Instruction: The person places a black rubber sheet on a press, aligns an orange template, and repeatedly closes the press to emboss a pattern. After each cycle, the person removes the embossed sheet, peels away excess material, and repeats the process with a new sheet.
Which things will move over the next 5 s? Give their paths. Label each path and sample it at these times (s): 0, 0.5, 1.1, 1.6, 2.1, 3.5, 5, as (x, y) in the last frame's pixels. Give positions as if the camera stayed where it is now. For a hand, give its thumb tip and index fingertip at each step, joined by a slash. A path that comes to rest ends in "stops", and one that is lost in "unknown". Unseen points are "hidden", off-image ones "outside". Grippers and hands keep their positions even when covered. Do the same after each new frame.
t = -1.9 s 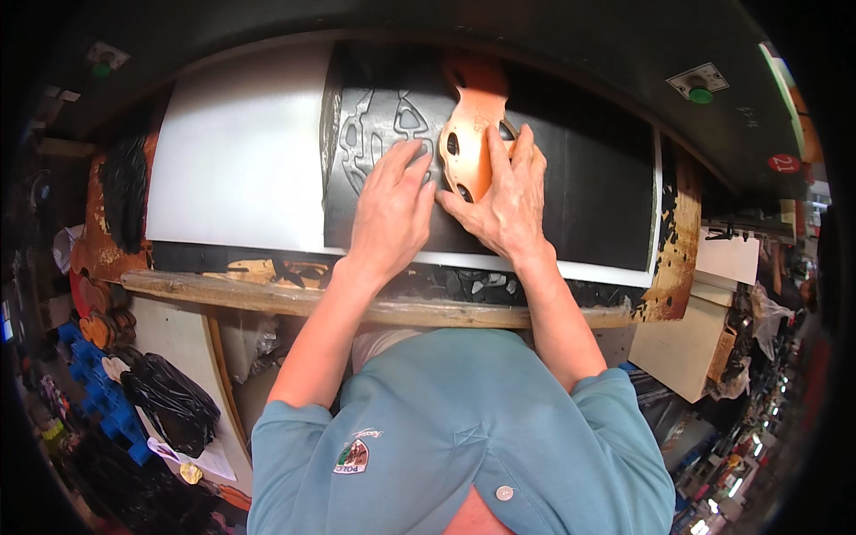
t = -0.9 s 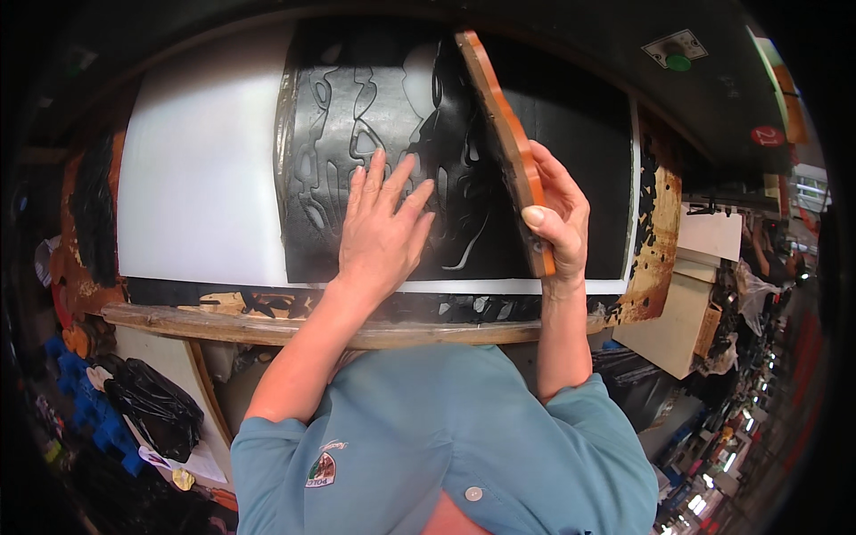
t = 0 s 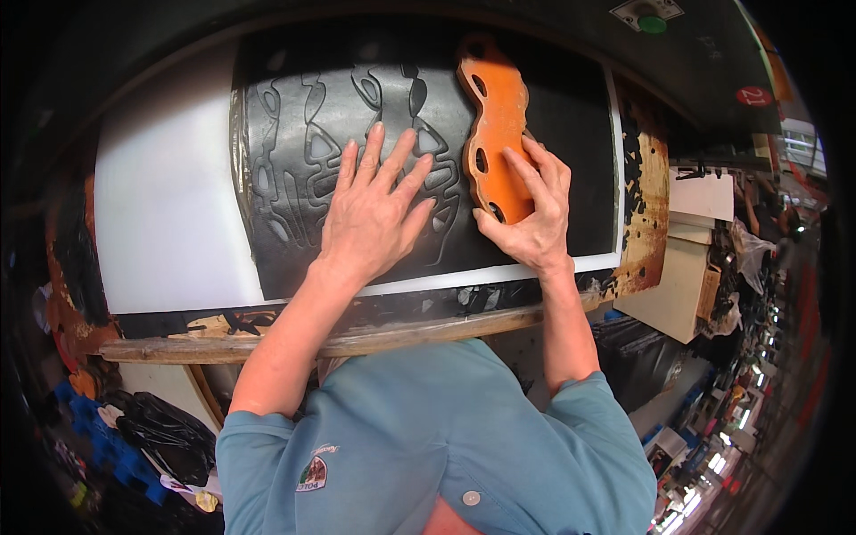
orange cutting die template: (496, 131) (506, 151) (498, 208) hidden hidden (561, 246) (586, 229)
sliding wooden press tray with white cutting board: (368, 221) (368, 221) (393, 239) (402, 226) (395, 221) (414, 295) (418, 283)
left hand: (423, 204)/(426, 159) (394, 217)/(403, 203) (390, 289)/(380, 301) (397, 260)/(375, 275) (399, 252)/(376, 262) (493, 270)/(486, 241) (463, 356)/(463, 363)
right hand: (486, 210)/(504, 155) (493, 211)/(529, 152) (646, 167)/(641, 163) (539, 231)/(541, 238) (539, 218)/(540, 224) (565, 279)/(557, 197) (552, 262)/(594, 224)

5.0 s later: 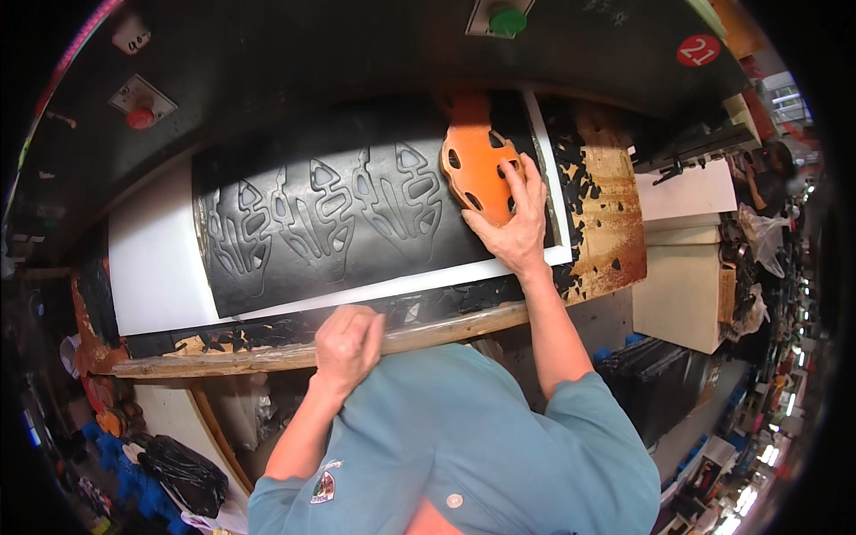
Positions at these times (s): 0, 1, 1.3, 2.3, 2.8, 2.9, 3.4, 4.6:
orange cutting die template: (477, 158) hidden hidden (508, 202) (507, 202) (517, 203) (565, 196) (621, 249)
sliding wooden press tray with white cutting board: (348, 261) (370, 227) (367, 214) (352, 289) (351, 299) stops
left hand: (374, 317)/(371, 323) (371, 254)/(350, 272) (370, 251)/(351, 262) (409, 381)/(397, 391) (464, 368)/(453, 367) (495, 317)/(490, 297) (569, 275)/(541, 267) (520, 264)/(527, 270)
right hand: (471, 216)/(505, 164) (518, 215)/(521, 220) (519, 214)/(521, 217) (489, 264)/(530, 193) (505, 266)/(523, 199) (518, 264)/(532, 196) (588, 235)/(564, 182) (529, 275)/(528, 233)

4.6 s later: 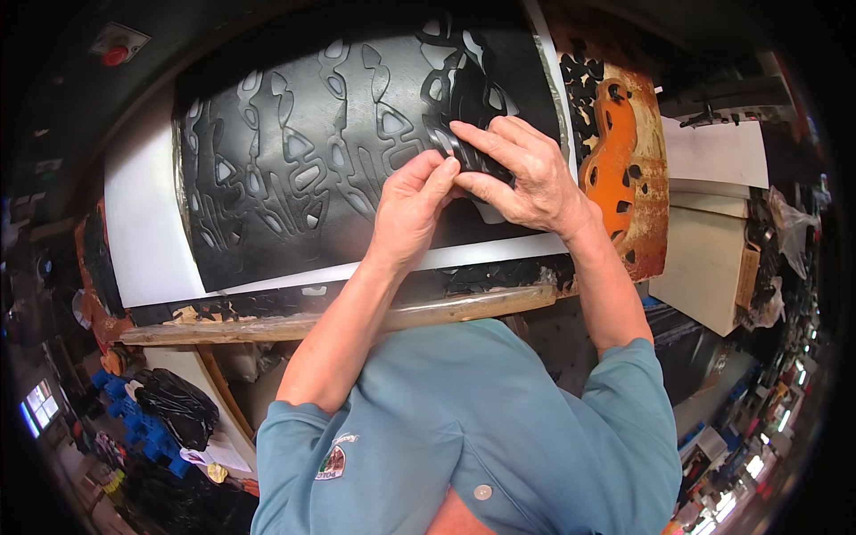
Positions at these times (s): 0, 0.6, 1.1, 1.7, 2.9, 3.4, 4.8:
bunch of black perforated cut pieces: (468, 114) (375, 130) (360, 199) (155, 137) (212, 178) (258, 131) (381, 20)
black rubber scrap strip: hidden hidden hidden hidden hidden (187, 179) (204, 182)
black rubber scrap strip: hidden (571, 38) (535, 63) stops
left hand: (452, 163)/(464, 171) (346, 206)/(356, 201) (355, 249)/(372, 242) (215, 270)/(204, 259) (248, 211)/(232, 216) (182, 240)/(199, 249) (275, 235)/(272, 222)
right hand: (464, 177)/(460, 127) (626, 56)/(612, 65) (400, 281)/(353, 214) (201, 150)/(163, 132) (238, 187)/(240, 174) (298, 107)/(289, 113) (369, 119)/(356, 86)

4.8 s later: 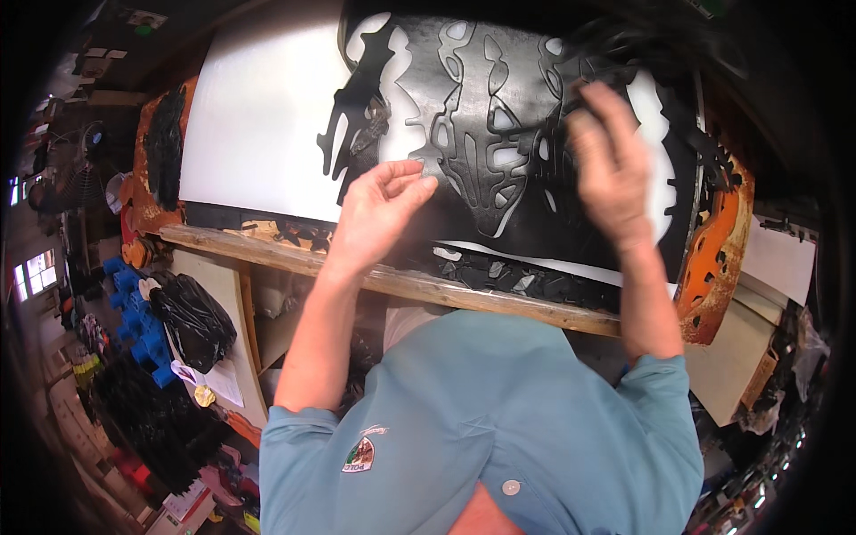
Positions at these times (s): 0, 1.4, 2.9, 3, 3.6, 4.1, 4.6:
black rubber sheet: (515, 140) (507, 159) (514, 145) stops
bunch of black perforated cut pieces: (635, 53) (499, 131) (513, 114) (510, 114) (505, 111) (731, 144) (615, 142)
black rubber scrap strip: hidden hidden hidden hidden hidden (445, 106) (470, 107)
left hand: (432, 184)/(417, 168) (429, 176)/(437, 190) (413, 183)/(398, 148) (442, 189)/(423, 150) (487, 146)/(478, 161) (383, 134)/(391, 158) (500, 216)/(502, 186)
right hand: (586, 124)/(587, 90) (494, 203)/(487, 163) (539, 158)/(528, 140) (540, 155)/(528, 138) (520, 164)/(523, 133) (782, 162)/(775, 142) (610, 193)/(616, 157)

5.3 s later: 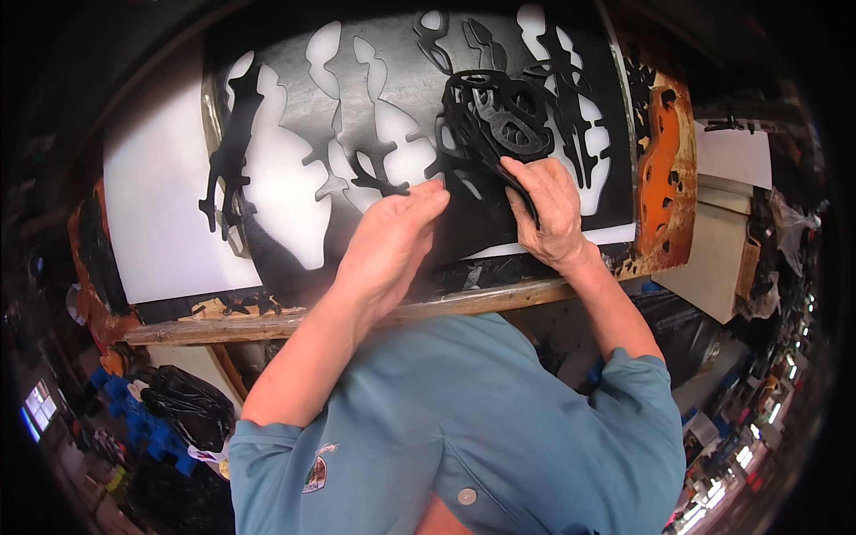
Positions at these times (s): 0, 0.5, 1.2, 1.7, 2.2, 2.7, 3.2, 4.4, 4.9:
black rubber sheet: (421, 150) (424, 146) (424, 131) stops
bunch of black perforated cut pieces: (498, 120) (502, 115) (516, 92) (554, 91) (529, 95) (527, 99) (525, 101) (523, 98) (590, 87)
black rubber scrap strip: hidden hidden hidden (477, 81) hidden hidden hidden hidden (455, 108)
left hand: (442, 190)/(458, 196) (452, 161)/(476, 161) (538, 169)/(514, 168) (442, 137)/(450, 157) (548, 172)/(515, 167) (519, 167)/(504, 165) (519, 166)/(497, 172) (511, 165)/(484, 175) (437, 165)/(419, 187)
right hand: (511, 191)/(506, 158) (515, 186)/(513, 150) (567, 141)/(553, 119) (606, 118)/(601, 119) (579, 136)/(565, 108) (554, 142)/(546, 113) (551, 143)/(544, 112) (567, 140)/(553, 116) (648, 99)/(645, 92)

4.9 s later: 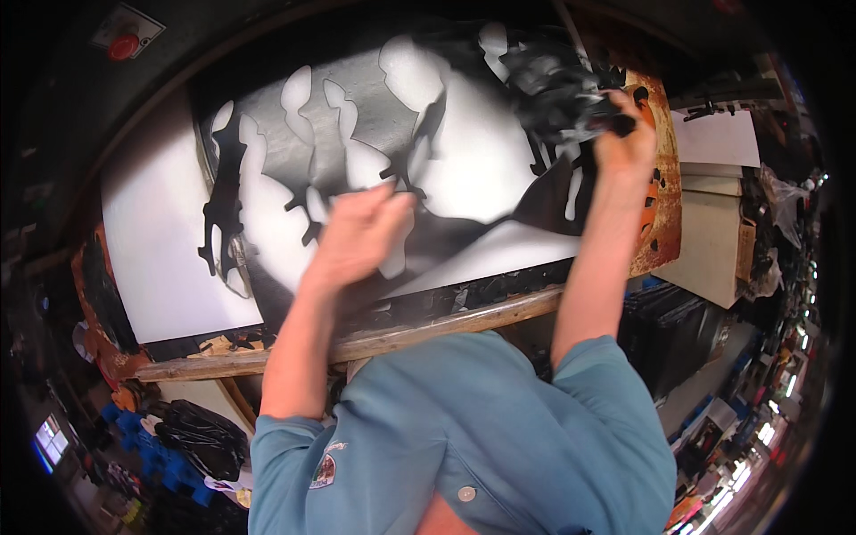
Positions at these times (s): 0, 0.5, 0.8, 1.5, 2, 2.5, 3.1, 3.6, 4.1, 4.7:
bunch of black perforated cut pieces: (562, 96) (639, 73) (610, 80) (392, 199) (357, 269) (349, 278) (299, 291) (286, 285) (266, 284) (263, 289)
black rubber scrap strip: (425, 140) (381, 125) (381, 144) (363, 136) stops
left hand: (414, 198)/(399, 220) (367, 207)/(367, 215) (343, 237)/(327, 203) (355, 284)/(384, 279) (303, 327)/(331, 307) (321, 351)/(346, 320) (253, 346)/(286, 338) (237, 329)/(259, 314) (229, 329)/(247, 310) (224, 325)/(244, 317)
right hand: (620, 101)/(617, 93) (658, 91)/(655, 74) (620, 112)/(612, 83) (403, 342)/(382, 302) (442, 257)/(438, 245) (401, 323)/(380, 291) (465, 222)/(464, 224) (450, 180)/(451, 155) (334, 221)/(323, 206) (334, 210)/(324, 199)

